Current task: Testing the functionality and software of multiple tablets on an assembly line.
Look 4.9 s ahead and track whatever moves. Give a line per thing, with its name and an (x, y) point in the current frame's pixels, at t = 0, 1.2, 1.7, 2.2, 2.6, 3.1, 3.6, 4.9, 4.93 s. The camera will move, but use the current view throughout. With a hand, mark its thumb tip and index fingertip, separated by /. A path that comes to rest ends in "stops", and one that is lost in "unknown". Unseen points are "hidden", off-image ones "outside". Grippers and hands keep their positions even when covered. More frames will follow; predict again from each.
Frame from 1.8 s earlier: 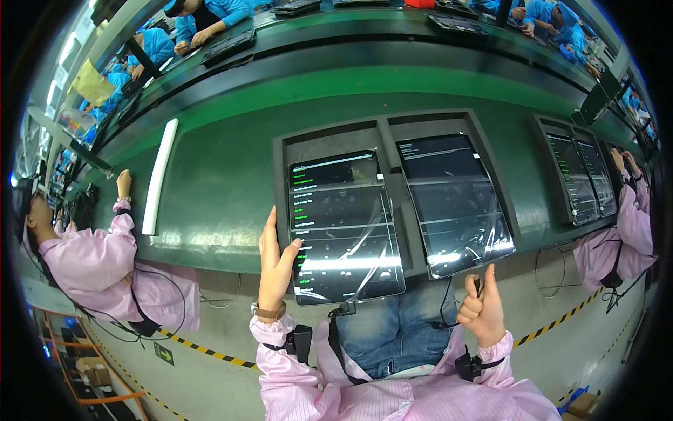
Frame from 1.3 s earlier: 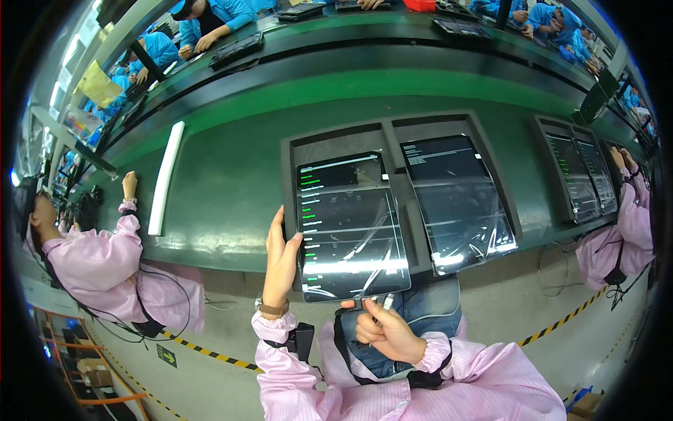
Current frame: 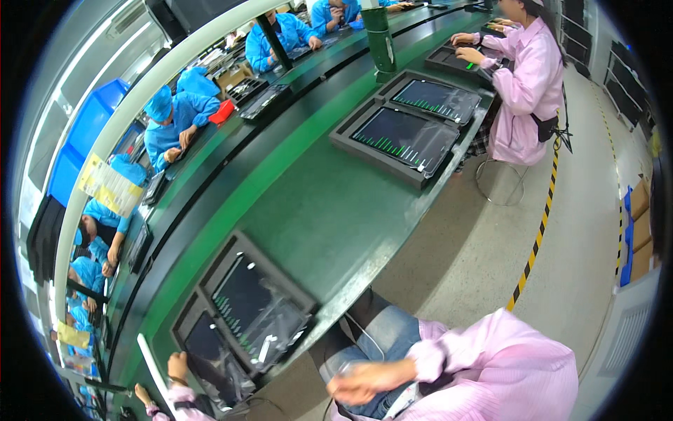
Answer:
black foam tray with two tablets: (242, 319) (149, 380) stops
black foam tray with two tablets: (408, 124) (395, 137) (305, 259) (298, 273) (298, 273) (298, 273) (298, 273) (307, 265) (308, 264)
white and black test cable: (363, 337) (411, 313) (380, 322) (352, 341) (357, 359) (364, 349) (367, 350) (384, 327) (384, 327)
short black adapter cable: hidden hidden hidden (310, 378) (302, 402) (317, 373) (329, 381) (203, 332) (203, 332)
short black adapter cable: hidden hidden hidden hidden (307, 406) (324, 373) (340, 384) (212, 362) (212, 362)
left hand: (182, 351)/(181, 356) (357, 169)/(312, 162) (271, 310)/(235, 295) (345, 381)/(338, 364) (305, 400)/(328, 386) (351, 378)/(348, 374) (371, 379)/(361, 371) (239, 277)/(235, 272) (240, 276)/(237, 273)
right hand: (331, 380)/(343, 398) (427, 347)/(429, 337) (365, 364)/(359, 369) (317, 358)/(313, 370) (342, 342)/(351, 363) (355, 313)/(335, 334) (355, 321)/(343, 351) (347, 336)/(348, 349) (346, 337)/(347, 350)

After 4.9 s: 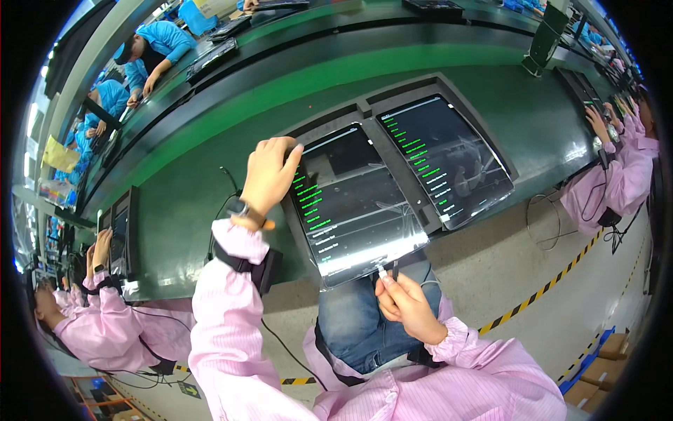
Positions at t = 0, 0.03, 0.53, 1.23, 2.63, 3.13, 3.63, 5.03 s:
black foam tray with two tablets: (391, 177) (391, 176) (387, 182) (376, 188) (357, 201) stops
white and black test cable: (415, 284) (415, 284) (415, 282) (400, 292) (389, 302) stops
left hand: (298, 150)/(293, 142) (300, 148)/(295, 143) (299, 148)/(293, 152) (359, 118)/(350, 118) (255, 281)/(264, 264) (284, 280)/(250, 238) (266, 277)/(245, 242) (253, 145)/(260, 147)
right hand: (388, 277)/(380, 291) (386, 277)/(379, 291) (365, 279)/(361, 300) (473, 243)/(461, 266) (462, 261)/(463, 253) (419, 269)/(429, 214) (410, 259)/(416, 195) (452, 91)/(451, 99)

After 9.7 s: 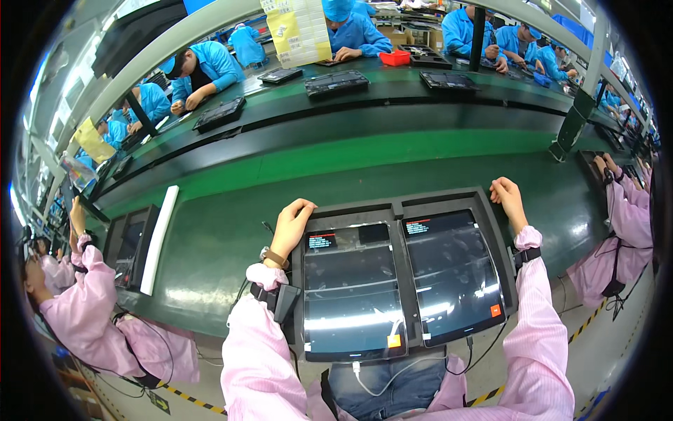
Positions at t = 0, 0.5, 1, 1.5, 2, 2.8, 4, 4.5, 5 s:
white and black test cable: (405, 368) (405, 368) (405, 368) (405, 368) (405, 368) (407, 368) (446, 375) (443, 368) (463, 358)
short black adapter cable: hidden hidden hidden hidden hidden (275, 264) (266, 269) (437, 376) (468, 354)
short black adapter cable: hidden hidden hidden hidden hidden (245, 293) (262, 292) (419, 404) (431, 259)
right hand: (494, 180)/(493, 189) (493, 180)/(492, 190) (492, 180)/(489, 189) (501, 191)/(498, 196) (496, 321)/(494, 329) (470, 334)/(466, 358) (474, 352)/(472, 371) (438, 367)/(419, 377) (462, 345)/(451, 359)

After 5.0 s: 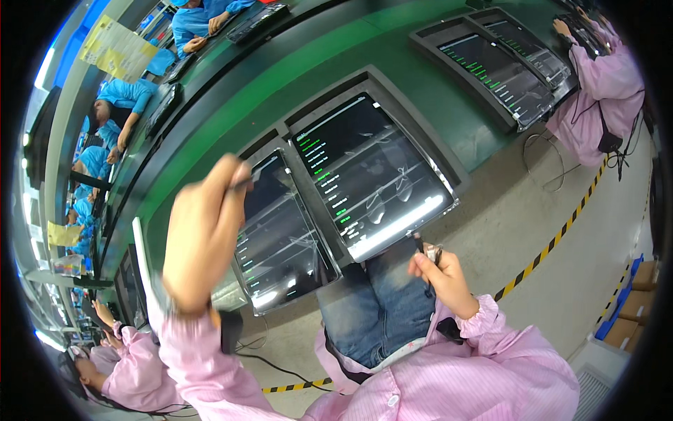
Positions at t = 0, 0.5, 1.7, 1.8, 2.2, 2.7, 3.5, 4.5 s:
white and black test cable: (434, 263) (429, 258) (381, 319) (368, 318) (363, 310) (365, 294) (365, 293) (373, 288)
short black adapter cable: (423, 263) (417, 258) (410, 278) stops
short black adapter cable: (242, 184) (305, 124) (329, 325) (339, 324) (333, 321) (311, 314) (308, 312) (251, 343)
left hand: (235, 184)/(245, 184) (302, 124)/(298, 126) (314, 321)/(315, 308) (342, 329)/(342, 317) (330, 334)/(331, 333) (224, 306)/(226, 302) (231, 186)/(232, 182) (233, 202)/(225, 188)
right hand: (417, 251)/(413, 270) (414, 250)/(410, 276) (344, 341)/(345, 329) (333, 336)/(331, 322) (333, 328)/(339, 322) (316, 305)/(328, 319) (312, 307)/(324, 319) (322, 307)/(328, 316)

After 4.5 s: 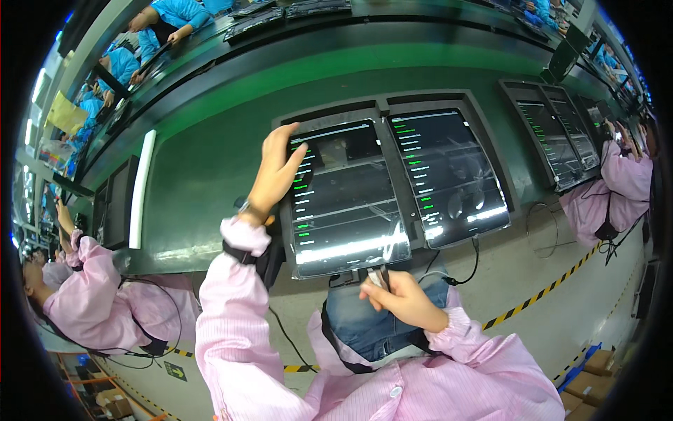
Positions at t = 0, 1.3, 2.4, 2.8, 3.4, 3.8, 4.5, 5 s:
black foam tray with two tablets: (395, 183) (384, 181) (310, 196) (319, 211) stops
black foam tray with two tablets: (551, 133) (551, 133) (554, 133) (506, 154) (519, 161) (491, 163) (489, 164) (478, 166)
white and black test cable: (412, 280) (533, 288) (538, 187) (471, 229) (509, 278) (489, 268) (506, 256) (509, 232)
left hand: (304, 149)/(297, 132) (275, 197)/(271, 197) (205, 220)/(199, 220) (185, 200)/(182, 187) (455, 157)/(443, 137) (436, 126)/(415, 121) (504, 90)/(485, 83) (501, 108)/(480, 104)
right hand: (368, 285)/(365, 296) (559, 253)/(550, 261) (530, 150)/(534, 145) (465, 188)/(462, 181) (524, 256)/(511, 267) (490, 250)/(483, 270) (565, 216)/(554, 226) (546, 207)/(542, 216)

